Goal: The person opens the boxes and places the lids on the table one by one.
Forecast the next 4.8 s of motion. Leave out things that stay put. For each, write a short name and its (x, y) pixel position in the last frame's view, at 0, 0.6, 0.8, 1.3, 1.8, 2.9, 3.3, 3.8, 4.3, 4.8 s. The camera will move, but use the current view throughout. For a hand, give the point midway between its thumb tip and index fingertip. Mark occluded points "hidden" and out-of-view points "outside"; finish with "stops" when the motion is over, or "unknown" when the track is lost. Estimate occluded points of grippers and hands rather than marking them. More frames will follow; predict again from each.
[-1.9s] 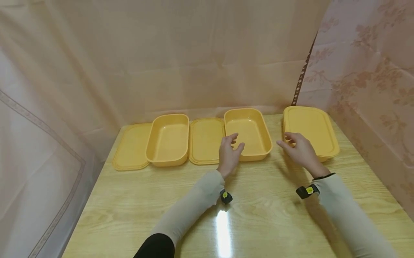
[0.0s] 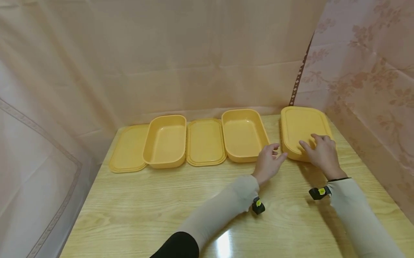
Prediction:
yellow plastic box: (305, 138) (305, 138) (305, 138) (305, 138) (305, 138) (304, 138) (302, 138) (298, 138) (292, 138) (290, 139)
yellow plastic lid: (307, 130) (307, 130) (307, 130) (307, 130) (308, 131) (307, 131) (304, 132) (299, 132) (294, 132) (291, 133)
left hand: (285, 149) (286, 154) (286, 153) (287, 149) (289, 148) (291, 150) (288, 151) (285, 152) (283, 155) (282, 157)
right hand: (307, 138) (319, 139) (324, 140) (329, 142) unknown

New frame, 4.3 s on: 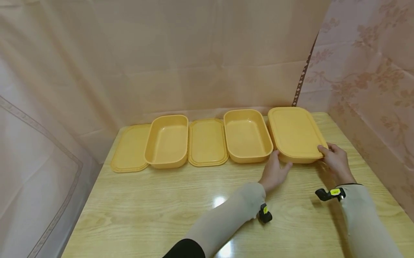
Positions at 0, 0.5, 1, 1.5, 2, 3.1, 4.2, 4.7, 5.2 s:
right hand: (318, 144) (318, 145) (318, 145) (323, 142) (305, 146) (293, 159) (294, 158) (296, 157) (297, 157)

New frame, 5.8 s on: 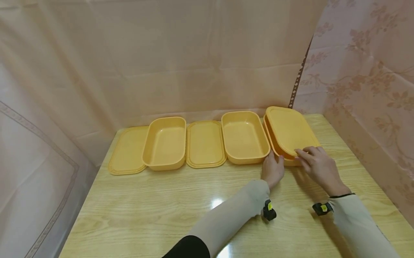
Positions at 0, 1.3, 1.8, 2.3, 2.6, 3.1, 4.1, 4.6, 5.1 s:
yellow plastic lid: (293, 131) (301, 122) (311, 121) (320, 120) (323, 119) (329, 120) (330, 129) (329, 131) (328, 136)
right hand: (296, 155) (315, 143) (328, 140) (337, 138) (343, 136) (349, 136) (348, 149) (346, 151) (342, 157)

